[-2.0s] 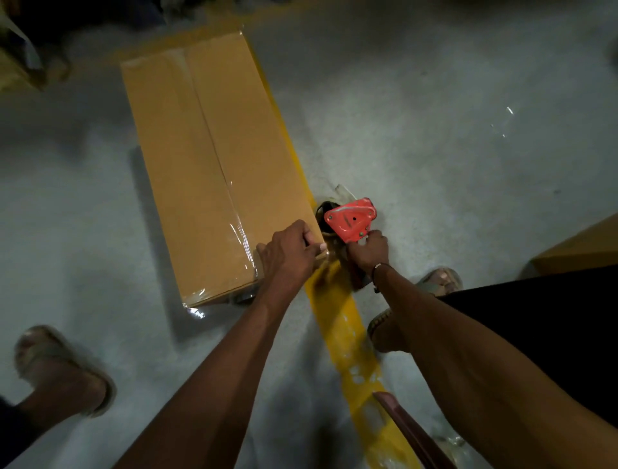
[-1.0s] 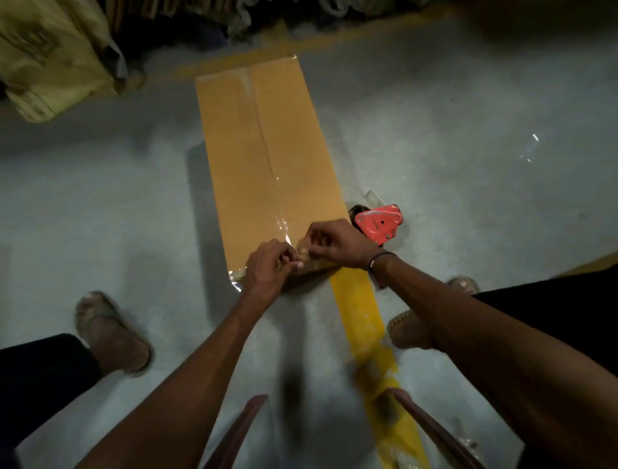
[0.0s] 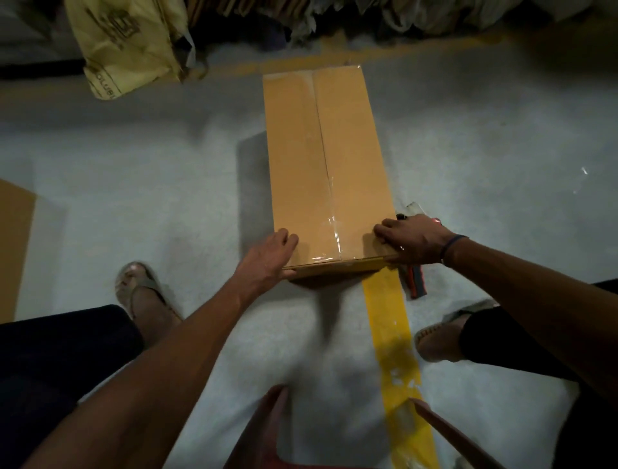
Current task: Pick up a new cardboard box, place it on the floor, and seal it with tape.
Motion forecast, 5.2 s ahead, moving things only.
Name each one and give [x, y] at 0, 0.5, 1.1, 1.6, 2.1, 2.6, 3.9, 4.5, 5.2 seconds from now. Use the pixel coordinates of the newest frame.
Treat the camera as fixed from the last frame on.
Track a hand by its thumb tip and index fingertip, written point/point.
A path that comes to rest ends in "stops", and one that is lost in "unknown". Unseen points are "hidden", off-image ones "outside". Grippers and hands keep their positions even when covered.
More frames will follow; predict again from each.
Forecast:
left hand: [296, 273]/[294, 244] [288, 284]/[277, 255] [280, 268]/[275, 251] [271, 270]/[286, 239] [269, 273]/[257, 257] [279, 250]/[286, 263] [339, 231]/[270, 233] [337, 212]/[269, 213] [324, 160]/[266, 164]
right hand: [383, 259]/[383, 237] [396, 254]/[385, 243] [397, 263]/[385, 236] [404, 251]/[388, 236] [401, 270]/[387, 236] [399, 268]/[389, 235] [339, 230]/[398, 220] [340, 200]/[386, 188] [337, 161]/[376, 159]

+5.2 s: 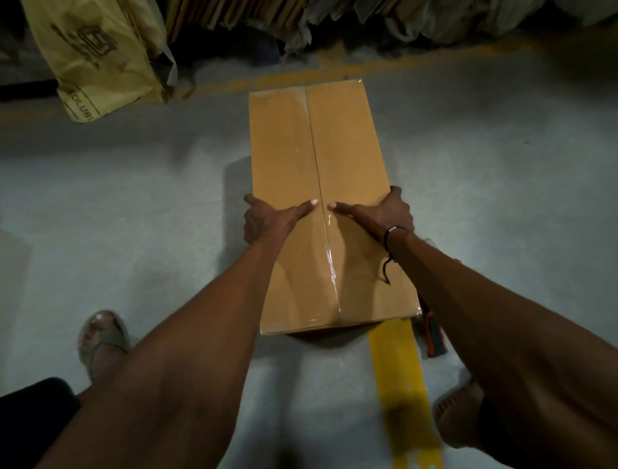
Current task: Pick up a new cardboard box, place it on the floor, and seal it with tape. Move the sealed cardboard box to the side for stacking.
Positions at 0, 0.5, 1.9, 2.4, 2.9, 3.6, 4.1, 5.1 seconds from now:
brown cardboard box: [323, 203] [319, 230] hidden outside outside outside [610, 254] [610, 254]
left hand: [318, 197]/[249, 199] [280, 238]/[259, 228] unknown
right hand: [333, 199]/[382, 191] [348, 228]/[380, 213] unknown

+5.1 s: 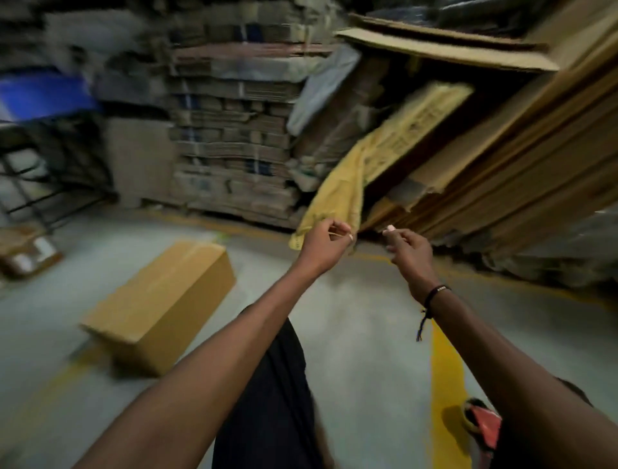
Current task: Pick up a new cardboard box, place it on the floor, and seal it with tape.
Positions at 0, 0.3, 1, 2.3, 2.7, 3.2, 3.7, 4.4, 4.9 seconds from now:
brown cardboard box with scuffed edges: [162, 302] [162, 302] [161, 294] [228, 303] [309, 315] [361, 335] [373, 332] [392, 333] [392, 336]
left hand: [349, 239]/[348, 235] [218, 260]/[217, 256] [108, 321]/[85, 328] [204, 337]/[188, 331] [304, 357]/[278, 350] [377, 391]/[360, 395] [352, 321]/[348, 326] [353, 319]/[331, 297] [349, 332]/[327, 312]
right hand: [387, 229]/[380, 240] [276, 242]/[276, 254] [146, 310]/[175, 305] [254, 315]/[267, 312] [347, 323]/[363, 322] [419, 351]/[447, 355] [425, 347]/[453, 349] [447, 328]/[471, 327] [429, 356]/[448, 349]

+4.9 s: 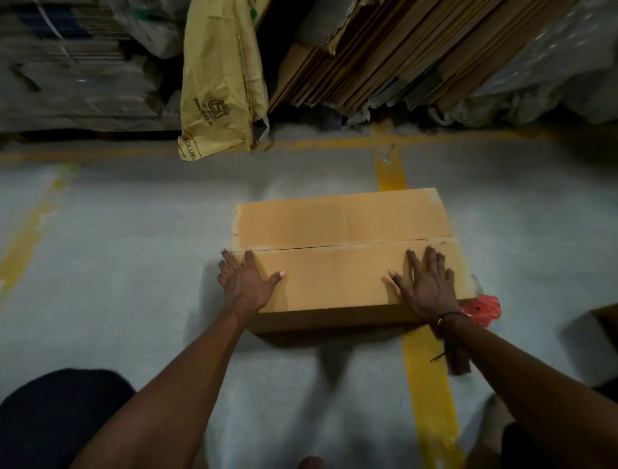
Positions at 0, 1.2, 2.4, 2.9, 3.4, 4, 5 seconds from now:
red tape dispenser: [476, 312] [468, 309] [484, 183] [377, 214] [288, 224] [275, 223] [264, 239]
left hand: [283, 270]/[246, 250] [473, 303]/[468, 270] [408, 217]/[439, 245] [285, 267]/[338, 282] [251, 271]/[255, 264] [217, 240]/[216, 250] [232, 249]/[235, 257]
right hand: [395, 271]/[415, 250] [479, 304]/[466, 334] [605, 187]/[499, 253] [446, 205]/[387, 269] [323, 207]/[325, 269] [291, 204]/[310, 241] [286, 217]/[291, 220]

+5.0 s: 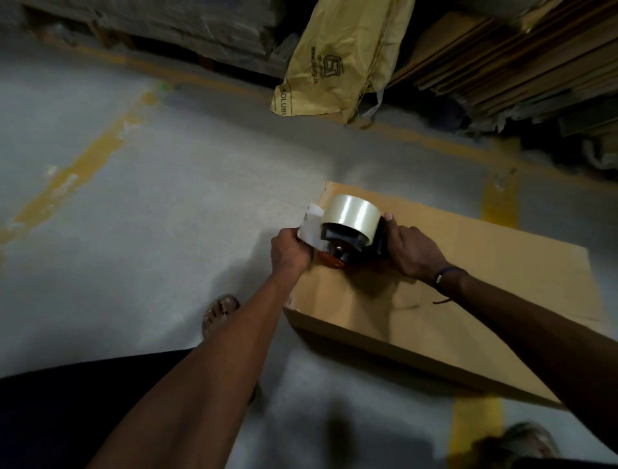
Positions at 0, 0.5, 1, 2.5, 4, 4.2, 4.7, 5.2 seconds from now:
red tape dispenser: [346, 232] [431, 248] [427, 256] [476, 264] [569, 302] [601, 317] [582, 312] [576, 306]
left hand: [309, 232]/[308, 241] [316, 226]/[311, 248] [407, 284]/[377, 243] [456, 346]/[454, 262] [573, 369]/[558, 304] [569, 366]/[559, 298] outside/[558, 295] outside/[576, 291]
right hand: [390, 220]/[387, 224] [477, 233]/[471, 255] [487, 241]/[481, 262] [546, 256]/[546, 303] outside outside outside outside

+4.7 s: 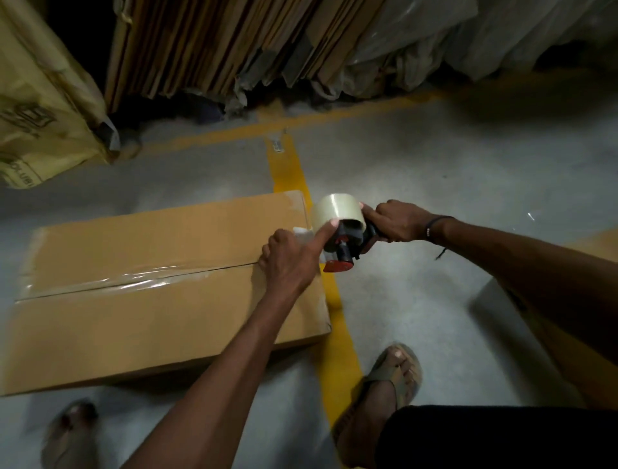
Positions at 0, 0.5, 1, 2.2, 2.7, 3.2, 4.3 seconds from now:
red tape dispenser: [339, 232] [337, 229] [342, 224] [348, 260] [363, 262] stops
left hand: [334, 220]/[296, 238] [334, 217]/[305, 227] [334, 227]/[307, 225] [317, 286]/[305, 248] [312, 285]/[292, 246] [226, 293]/[208, 262] [202, 318]/[187, 281]
right hand: [355, 207]/[381, 239] [357, 205]/[379, 238] [366, 201]/[392, 224] [353, 293]/[359, 295] [329, 233]/[332, 217] [294, 251]/[320, 247] [267, 307]/[273, 264]

